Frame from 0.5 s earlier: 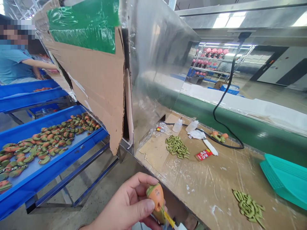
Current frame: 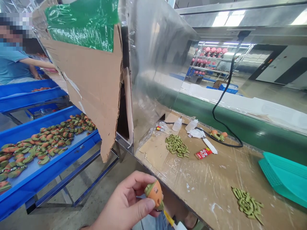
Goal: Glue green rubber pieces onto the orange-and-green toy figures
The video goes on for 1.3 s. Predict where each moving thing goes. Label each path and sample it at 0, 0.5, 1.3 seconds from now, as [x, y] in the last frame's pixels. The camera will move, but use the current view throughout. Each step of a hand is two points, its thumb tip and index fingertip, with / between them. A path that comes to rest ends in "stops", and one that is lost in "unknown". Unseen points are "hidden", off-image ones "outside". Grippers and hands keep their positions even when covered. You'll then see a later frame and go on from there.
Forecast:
glue bottle with yellow nozzle: hidden [202, 188] [203, 180]
left hand: [155, 199]/[154, 182] [155, 190]/[153, 174] [159, 189]/[156, 174]

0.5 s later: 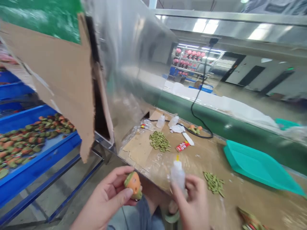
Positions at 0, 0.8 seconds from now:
glue bottle with yellow nozzle: [178, 177] [179, 169]
right hand: [171, 178]/[182, 173] [205, 175]/[209, 178]

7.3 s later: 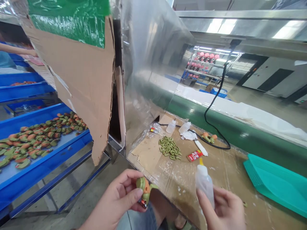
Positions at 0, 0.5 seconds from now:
glue bottle with yellow nozzle: [204, 184] [209, 173]
right hand: [197, 188]/[210, 189] [180, 168]/[177, 166]

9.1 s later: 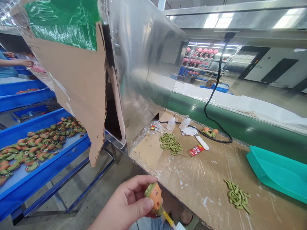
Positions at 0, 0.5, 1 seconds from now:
orange-and-green toy figure: [154, 197] [153, 195] [153, 190]
left hand: [156, 199]/[156, 180] [156, 196]/[154, 178] [154, 185]/[154, 173]

